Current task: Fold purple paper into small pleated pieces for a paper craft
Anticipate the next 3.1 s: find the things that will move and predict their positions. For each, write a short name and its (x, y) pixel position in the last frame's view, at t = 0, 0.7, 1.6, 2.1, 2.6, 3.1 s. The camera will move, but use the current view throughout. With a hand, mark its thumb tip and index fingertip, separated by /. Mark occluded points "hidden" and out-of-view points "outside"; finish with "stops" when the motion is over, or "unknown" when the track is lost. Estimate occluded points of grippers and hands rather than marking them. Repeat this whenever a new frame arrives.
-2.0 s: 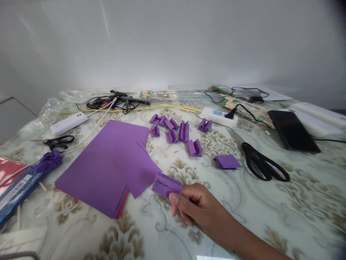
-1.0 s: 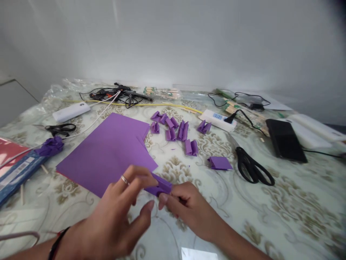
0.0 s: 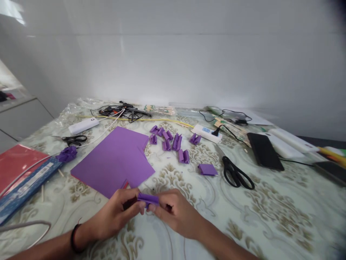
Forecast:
folded purple paper piece: (148, 199) (149, 204) (147, 207) (204, 145) (202, 152) (202, 152)
left hand: (145, 202)/(139, 214) (145, 201)/(139, 217) (145, 202)/(137, 221) (145, 201)/(139, 220) (132, 185)/(133, 164) (130, 182)/(135, 168)
right hand: (146, 208)/(170, 216) (147, 205)/(169, 214) (149, 206)/(169, 214) (191, 148)/(185, 159) (153, 203)/(156, 213) (153, 200)/(157, 209)

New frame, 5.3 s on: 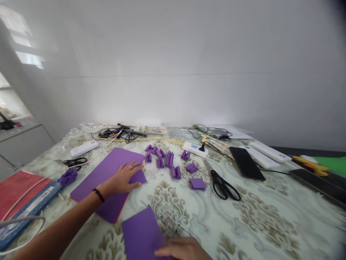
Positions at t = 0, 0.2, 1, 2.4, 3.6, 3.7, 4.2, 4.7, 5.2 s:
small purple paper sheet: hidden (143, 235) (148, 234) hidden (149, 231) (149, 231) (151, 231) (149, 225) (150, 223)
left hand: (139, 183)/(144, 167) (134, 174)/(137, 161) (133, 216)/(144, 199) unknown

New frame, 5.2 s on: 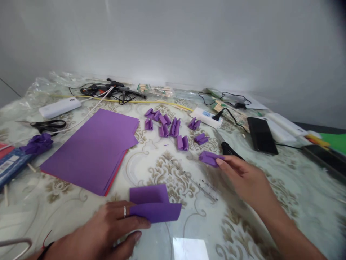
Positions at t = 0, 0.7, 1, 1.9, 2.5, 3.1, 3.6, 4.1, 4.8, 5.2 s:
folded purple paper piece: (211, 158) (187, 162) (185, 164) (135, 198) (137, 199) (139, 195) stops
small purple paper sheet: (153, 204) (152, 203) (157, 222) (150, 229) stops
left hand: (136, 228)/(151, 226) (131, 229)/(150, 223) (134, 249)/(155, 219) (130, 203)/(122, 219) (130, 199)/(129, 195) (125, 195)/(116, 208) (124, 196)/(115, 208) (134, 203)/(124, 216) (129, 194)/(119, 209) (126, 190)/(118, 205)
right hand: (216, 160)/(213, 161) (198, 168)/(200, 156) (193, 172)/(185, 168) (134, 204)/(142, 208) (136, 203)/(147, 218) (148, 196)/(160, 208) (151, 197)/(161, 208) (144, 202)/(157, 217) (147, 195)/(161, 211) (149, 193)/(163, 209)

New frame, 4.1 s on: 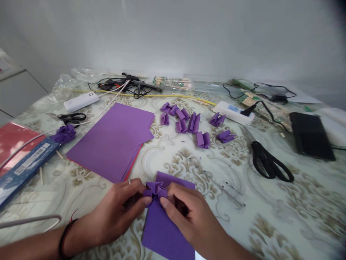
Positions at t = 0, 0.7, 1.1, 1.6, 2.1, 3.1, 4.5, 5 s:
folded purple paper piece: (155, 191) (155, 188) (155, 189) (155, 190) (156, 192) (157, 191) (156, 197) (155, 202)
left hand: (150, 197)/(140, 208) (146, 187)/(136, 200) (142, 183)/(134, 197) (143, 184)/(134, 198) (150, 195)/(138, 206) (151, 192)/(144, 196) (154, 201)/(146, 199) (152, 201)/(152, 184)
right hand: (162, 197)/(175, 214) (164, 191)/(179, 208) (166, 188)/(182, 206) (165, 189)/(181, 208) (160, 198)/(177, 214) (161, 195)/(167, 203) (159, 194)/(165, 196) (158, 201)/(161, 199)

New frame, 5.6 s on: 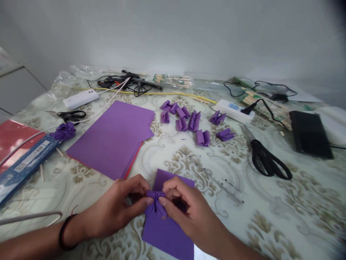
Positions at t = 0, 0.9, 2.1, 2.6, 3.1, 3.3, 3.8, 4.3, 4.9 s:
folded purple paper piece: (156, 200) (152, 201) (153, 195) (154, 197) (153, 189) (153, 190) (154, 189) (156, 194) (154, 193)
left hand: (153, 199)/(150, 198) (154, 206)/(158, 205) (153, 205)/(158, 193) (150, 201)/(152, 193) (150, 193)/(144, 192) (150, 196)/(146, 196) (139, 186)/(135, 195) (143, 192)/(139, 201) (142, 190)/(142, 186)
right hand: (159, 197)/(162, 202) (156, 204)/(160, 208) (156, 199)/(151, 192) (160, 191)/(162, 195) (156, 196)/(162, 204) (157, 197)/(164, 206) (162, 195)/(170, 201) (162, 192)/(169, 198) (163, 190)/(163, 189)

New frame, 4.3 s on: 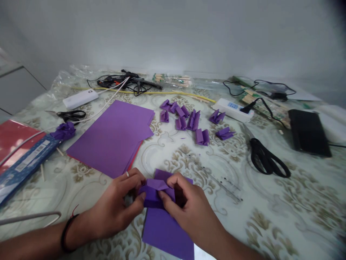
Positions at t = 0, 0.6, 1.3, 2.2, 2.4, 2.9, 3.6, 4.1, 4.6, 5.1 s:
folded purple paper piece: (156, 193) (153, 191) (91, 129) (51, 127) stops
small purple paper sheet: (167, 221) (167, 221) (167, 221) (170, 215) (168, 210) (170, 215) (161, 194) (165, 209) (163, 213) (167, 211)
left hand: (143, 191)/(139, 199) (142, 188)/(142, 185) (84, 128)/(84, 122) (142, 211)/(156, 182) (159, 202)/(167, 167) (159, 187)/(175, 171) (150, 166)/(140, 163) (153, 191)/(156, 191) (152, 227)/(166, 196) (150, 224)/(168, 212)
right hand: (161, 191)/(168, 196) (162, 188)/(162, 187) (166, 186)/(155, 182) (182, 195)/(176, 182) (177, 205)/(173, 172) (182, 199)/(171, 173) (186, 214)/(173, 209) (183, 222)/(183, 231) (176, 217)/(176, 221) (179, 210)/(173, 203)

